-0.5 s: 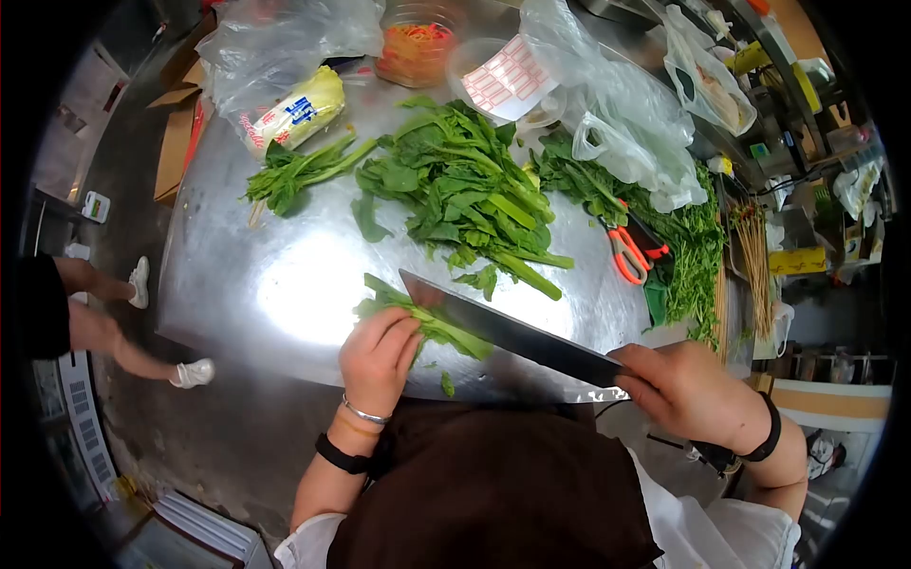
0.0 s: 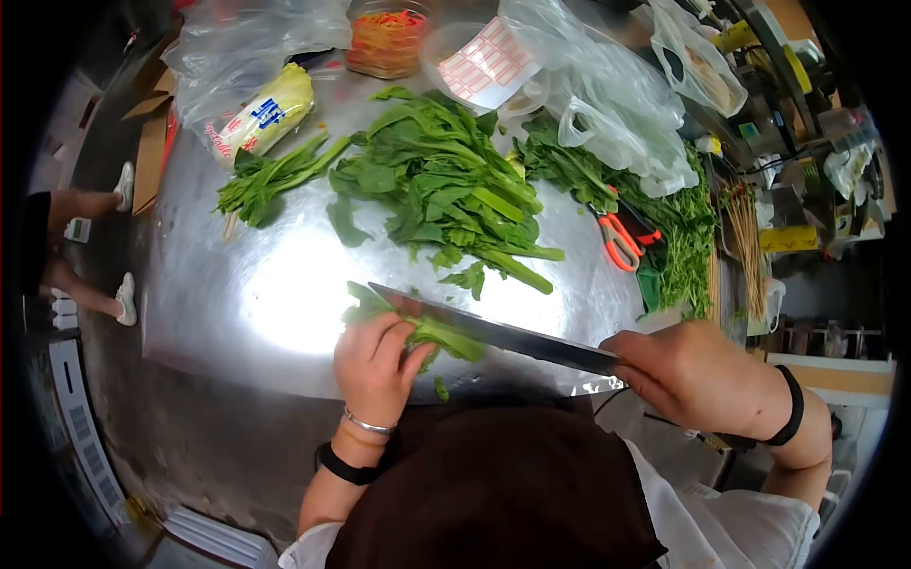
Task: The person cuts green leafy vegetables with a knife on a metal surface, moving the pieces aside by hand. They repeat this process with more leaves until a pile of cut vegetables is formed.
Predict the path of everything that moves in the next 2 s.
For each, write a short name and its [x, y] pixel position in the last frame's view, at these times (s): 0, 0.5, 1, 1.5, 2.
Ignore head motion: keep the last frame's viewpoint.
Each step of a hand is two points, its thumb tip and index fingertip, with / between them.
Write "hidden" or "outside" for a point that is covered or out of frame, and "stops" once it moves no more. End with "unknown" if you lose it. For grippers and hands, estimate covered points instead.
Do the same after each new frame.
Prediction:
large steel kitchen knife: [508, 337] [508, 342] [505, 346] [513, 352] [538, 365]
left hand: [426, 344]/[410, 328] [435, 345]/[411, 330] [447, 346]/[410, 337] stops
right hand: [628, 378]/[619, 360] [636, 387]/[618, 365] [632, 389]/[610, 365] [638, 397]/[621, 373] [657, 414]/[649, 395]

